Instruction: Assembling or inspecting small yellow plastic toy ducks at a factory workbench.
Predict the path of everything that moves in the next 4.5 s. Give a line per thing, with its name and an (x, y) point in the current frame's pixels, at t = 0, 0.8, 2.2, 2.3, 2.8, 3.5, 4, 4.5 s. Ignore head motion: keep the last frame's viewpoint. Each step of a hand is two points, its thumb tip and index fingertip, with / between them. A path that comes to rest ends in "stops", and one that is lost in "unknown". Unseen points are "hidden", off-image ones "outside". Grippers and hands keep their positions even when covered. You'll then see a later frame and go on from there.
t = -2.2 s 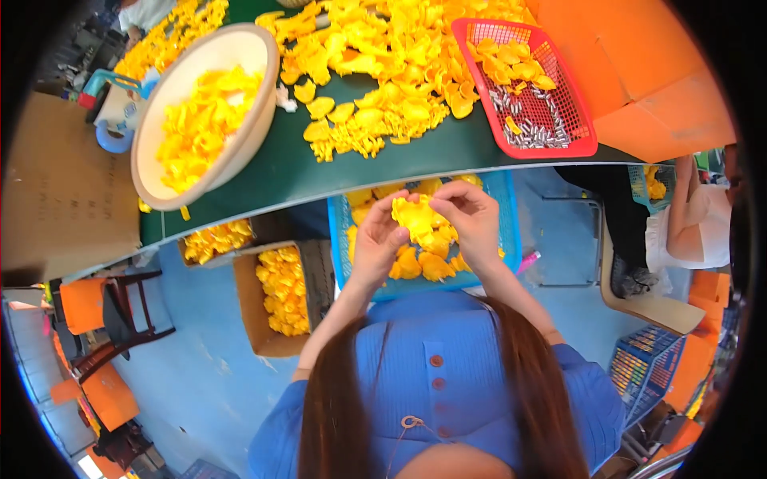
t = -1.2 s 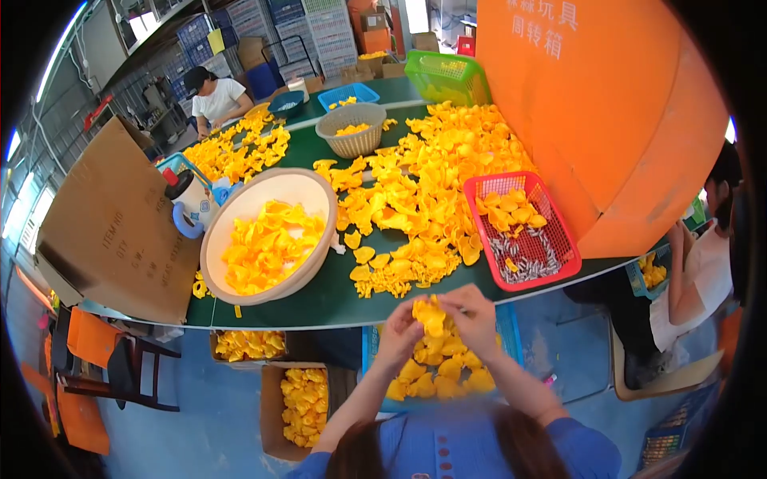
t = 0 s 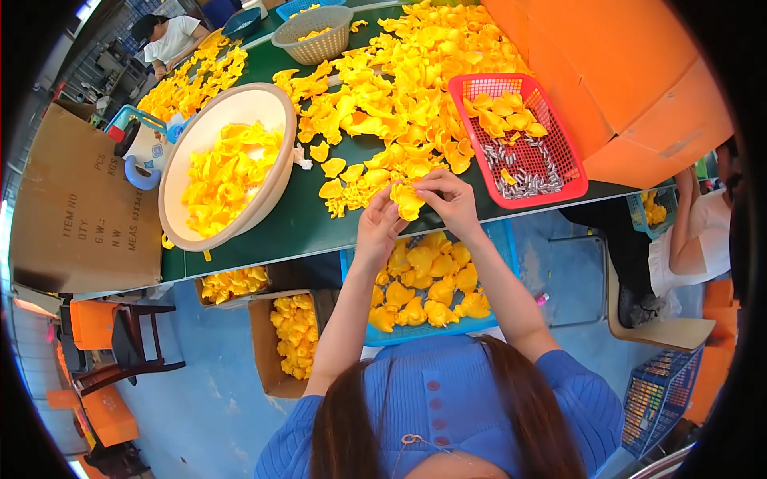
yellow plastic toy body: (406, 200) (409, 199) (425, 275) (426, 282) (419, 267) (421, 269) (419, 270) (412, 268)
left hand: (396, 204)/(397, 184) (399, 201)/(400, 185) (414, 280)/(414, 253) (415, 285)/(417, 257) (411, 272)/(416, 245) (408, 273)/(416, 246) (407, 276)/(412, 249) (401, 275)/(404, 248)
right hand: (420, 194)/(416, 187) (420, 192)/(418, 187) (433, 266)/(435, 262) (434, 270)/(437, 267) (436, 269)/(427, 256) (432, 290)/(425, 253) (529, 186)/(531, 173) (520, 171)/(518, 160)

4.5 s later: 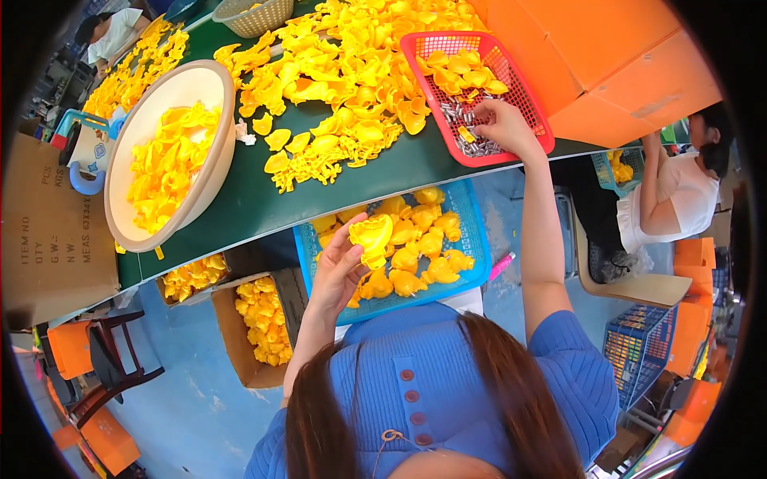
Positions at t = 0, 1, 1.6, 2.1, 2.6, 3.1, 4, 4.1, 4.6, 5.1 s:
yellow plastic toy body: (372, 238) (374, 238) (369, 235) (378, 233) (381, 237) (386, 248) (386, 251) (387, 251) (379, 237) (365, 242)
small silver metal pin: hidden (399, 205) (395, 225) (397, 212) (389, 214) (372, 228) (376, 233) stops
left hand: (360, 246)/(360, 217) (367, 251)/(361, 218) (363, 248)/(354, 212) (370, 246)/(362, 213) (368, 242)/(367, 216) (374, 248)/(378, 230) (374, 245)/(378, 230) (374, 245)/(378, 230) (377, 249)/(363, 213) (354, 248)/(357, 220)
right hand: (481, 129)/(478, 118) (409, 211)/(408, 203) (403, 229)/(398, 219) (403, 217)/(399, 206) (398, 218)/(393, 210) (386, 227)/(382, 224) (385, 231)/(382, 228) (385, 231)/(383, 228) (386, 218)/(383, 215) (384, 224)/(381, 220)

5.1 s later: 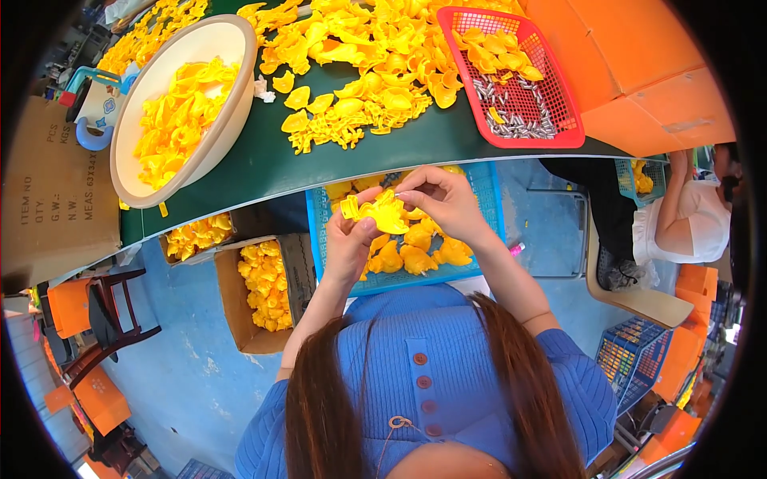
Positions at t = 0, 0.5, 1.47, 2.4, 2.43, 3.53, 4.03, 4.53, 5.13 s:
curved yellow plastic shell piece: hidden hidden hidden hidden hidden (491, 67) (491, 69) (431, 136) (420, 166)
left hand: (370, 218)/(374, 189) (364, 209)/(378, 185) (360, 207)/(376, 188) (359, 208)/(374, 187) (359, 208)/(373, 187) (356, 209)/(370, 187) (355, 212)/(369, 189) (368, 212)/(378, 185) (367, 215)/(379, 188)
right hand: (403, 196)/(400, 192) (406, 199)/(401, 194) (480, 119)/(477, 114) (483, 104)/(482, 88) (482, 106)/(480, 92) (495, 71)/(498, 68) (509, 71)/(503, 68) (437, 152)/(443, 147) (425, 164)/(422, 154)

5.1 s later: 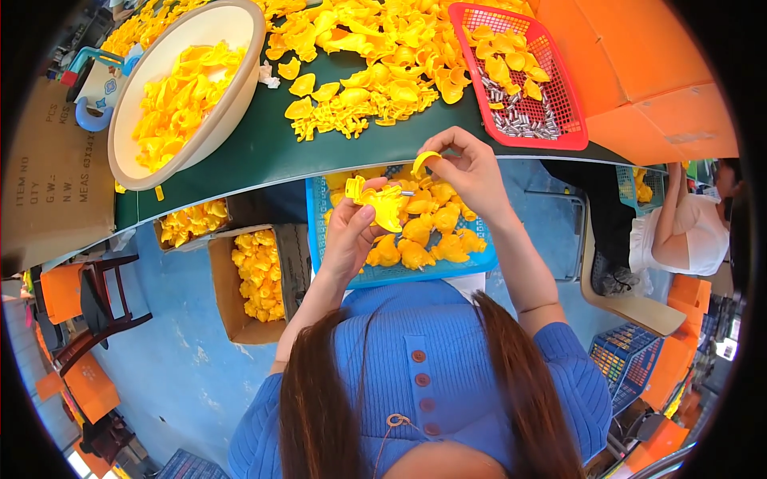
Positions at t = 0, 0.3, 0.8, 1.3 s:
curved yellow plastic shell piece: (424, 159) (425, 162) (428, 155) (402, 175)
right hand: (430, 157)/(426, 147) (427, 162)/(428, 150) (423, 158)/(426, 143) (404, 173)/(408, 167)

